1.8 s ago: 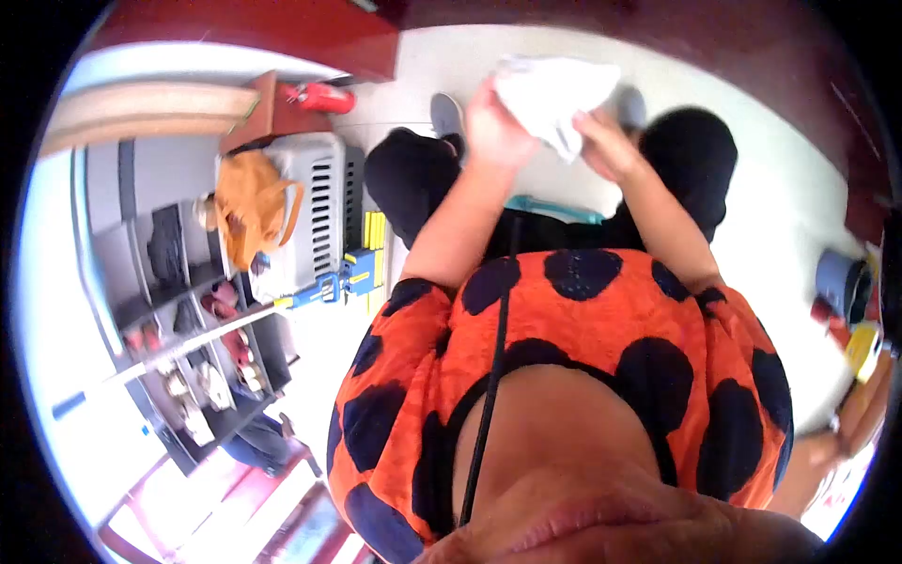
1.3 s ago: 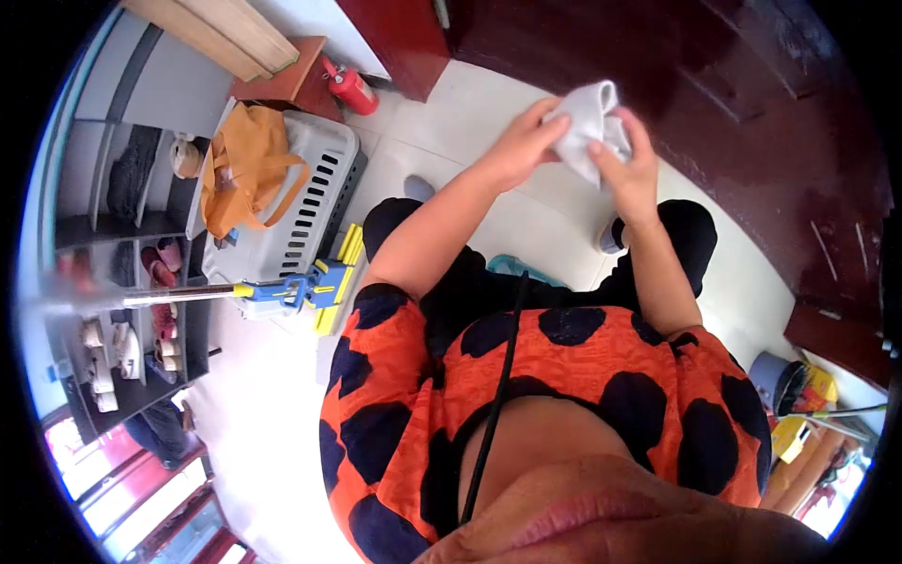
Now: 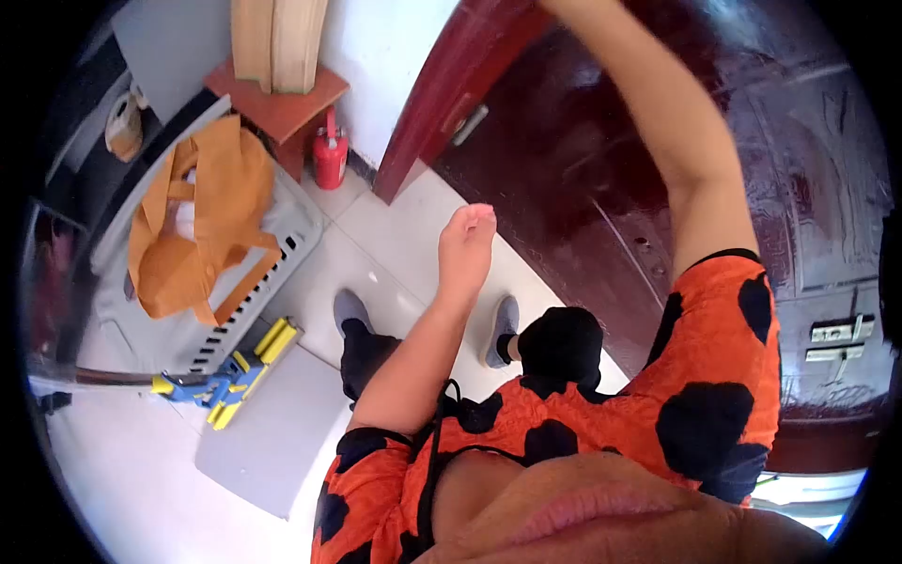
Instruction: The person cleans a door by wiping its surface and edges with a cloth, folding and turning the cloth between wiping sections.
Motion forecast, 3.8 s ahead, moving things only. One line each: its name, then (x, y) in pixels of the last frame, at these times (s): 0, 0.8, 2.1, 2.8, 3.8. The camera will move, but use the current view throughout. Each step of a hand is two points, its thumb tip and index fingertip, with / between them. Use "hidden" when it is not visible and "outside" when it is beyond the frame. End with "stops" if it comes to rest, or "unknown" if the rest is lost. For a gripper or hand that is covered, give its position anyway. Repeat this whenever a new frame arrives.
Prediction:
white cloth: hidden (415, 124) (388, 191) (390, 192) (380, 185)
left hand: (485, 216)/(487, 210) (483, 244)/(483, 226) (369, 310)/(371, 305) stops
right hand: outside (430, 128)/(425, 123) (390, 213)/(388, 211) (392, 215)/(389, 211) (379, 205)/(377, 201)

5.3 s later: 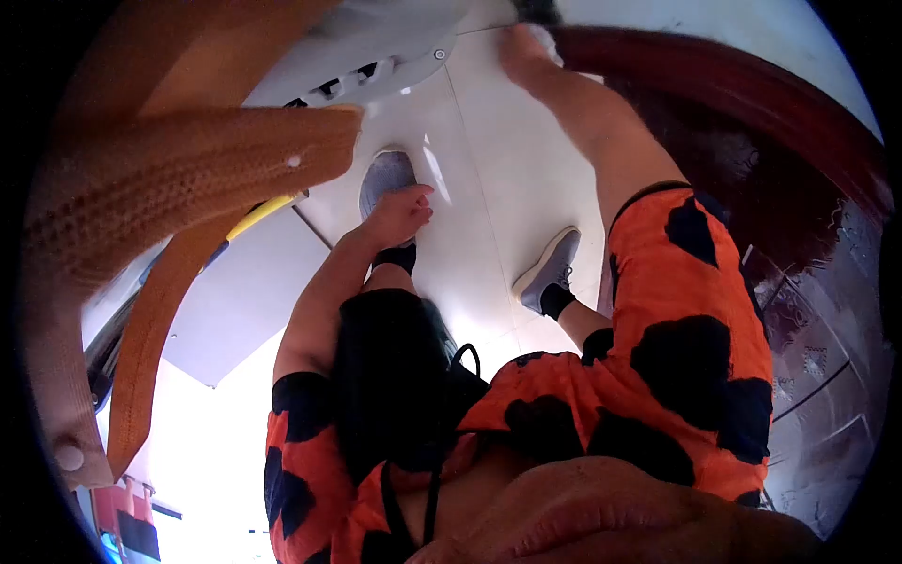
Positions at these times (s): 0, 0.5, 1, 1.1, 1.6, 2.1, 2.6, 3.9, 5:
white cloth: (543, 41) (649, 52) (621, 47) (596, 45) (563, 55) (559, 65) (572, 135) (597, 79) (681, 93)
right hand: (527, 68)/(522, 61) (604, 70)/(605, 64) (575, 64)/(576, 58) (553, 63)/(555, 60) (542, 83)/(541, 75) (540, 92)/(536, 82) (604, 121)/(589, 106) (627, 81)/(622, 72) (631, 54)/(629, 44)

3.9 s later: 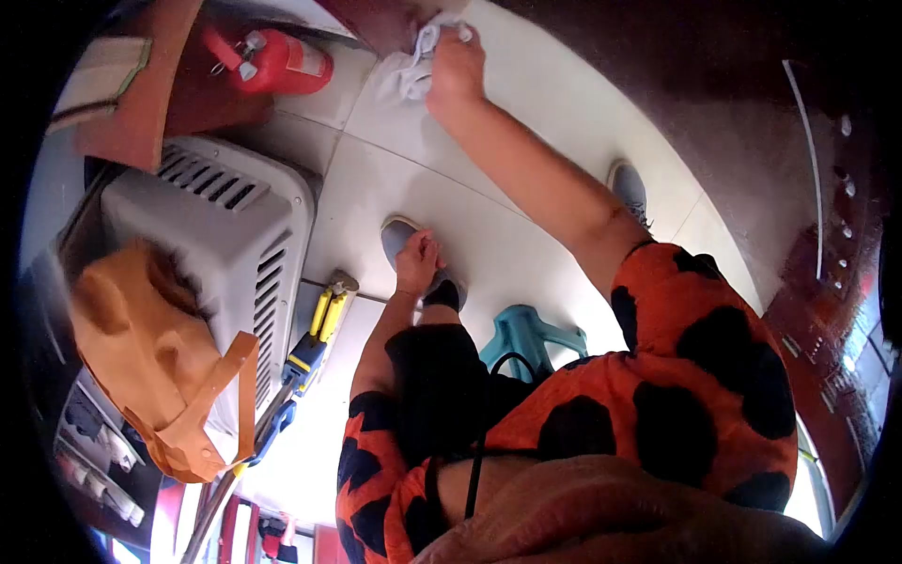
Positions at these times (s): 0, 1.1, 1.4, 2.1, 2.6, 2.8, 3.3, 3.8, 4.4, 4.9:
white cloth: (420, 62) (392, 37) (417, 45) (598, 326) (670, 291) (688, 281) (713, 199) (750, 204) (509, 46) (462, 14)
teal plastic stool: (528, 343) hidden hidden hidden (543, 344) (546, 342) (549, 320) (528, 307) stops
left hand: (432, 242)/(430, 233) (421, 248)/(419, 233) (421, 248)/(420, 235) (417, 274)/(412, 266) (521, 368)/(496, 352) (531, 358)/(502, 338) (503, 344)/(483, 330) (305, 431)/(295, 411) (733, 360)/(764, 330) (661, 327)/(695, 255)
right hand: (442, 30)/(437, 24) (341, 72)/(334, 64) (383, 85)/(382, 80) (655, 305)/(641, 235) (732, 271)/(721, 259) (746, 230)/(736, 212) (746, 160)/(735, 145) (767, 210)/(757, 173) (525, 27)/(518, 23) outside/(477, 0)

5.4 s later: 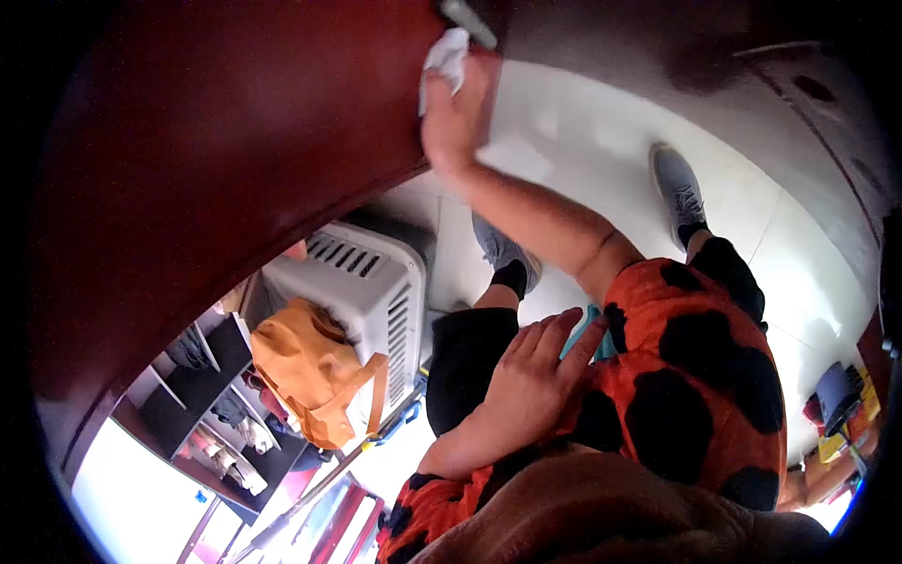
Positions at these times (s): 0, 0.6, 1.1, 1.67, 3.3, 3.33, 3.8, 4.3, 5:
white cloth: (444, 63) (375, 8) hidden (109, 381) hidden hidden hidden hidden outside
left hand: (587, 369)/(601, 322) (635, 394)/(646, 363) (514, 422)/(503, 406) (434, 430)/(426, 398) (396, 400)/(391, 373) (396, 400)/(391, 373) (410, 409)/(406, 383) (405, 399)/(407, 373) (444, 380)/(444, 350)
right hand: (433, 75)/(455, 56) (353, 34)/outside unknown

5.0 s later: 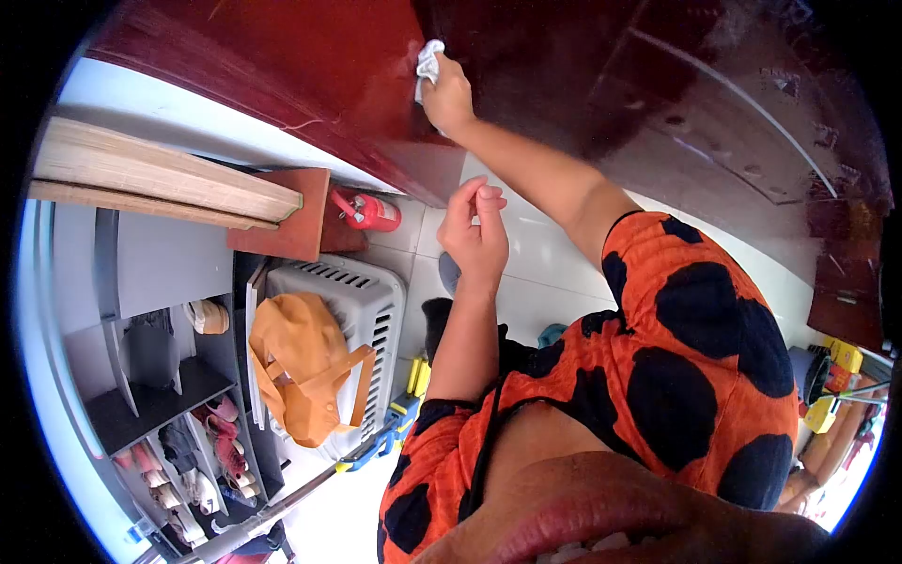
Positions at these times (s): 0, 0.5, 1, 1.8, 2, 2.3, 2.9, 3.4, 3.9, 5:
white cloth: (428, 65) (411, 35) (397, 51) (365, 91) (411, 106) (417, 41) (455, 66) (509, 68) outside hidden
left hand: (482, 189)/(481, 180) (476, 193)/(474, 181) (486, 190)/(486, 179) (446, 192)/(449, 186) (448, 187)/(453, 180) (430, 194)/(436, 186) (419, 216)/(425, 208) (423, 205)/(433, 198) (435, 186)/(442, 179) unknown
right hand: (429, 80)/(435, 59) (412, 51)/(417, 35) unknown

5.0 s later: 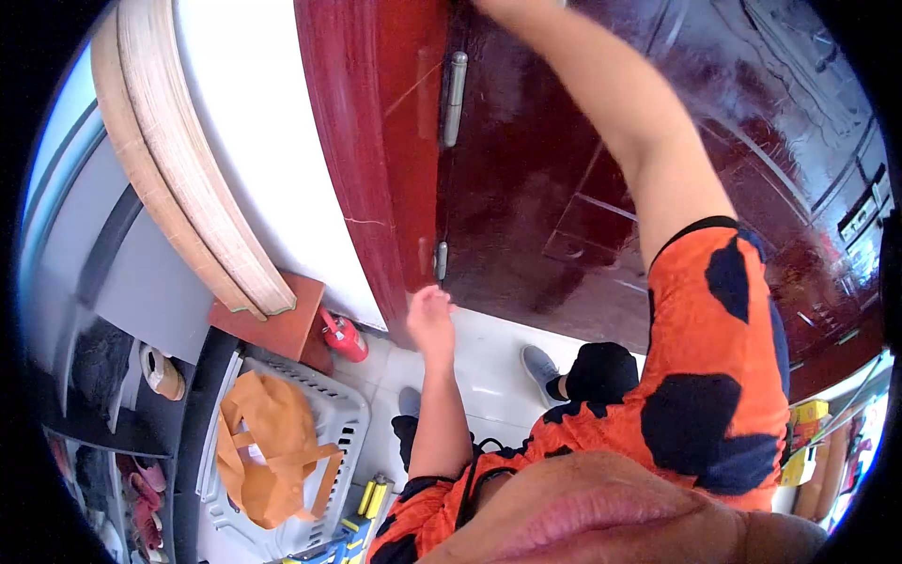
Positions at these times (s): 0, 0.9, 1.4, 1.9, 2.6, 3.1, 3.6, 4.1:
white cloth: hidden hidden (518, 188) (483, 247) (431, 299) (459, 240) (421, 258) (423, 310)

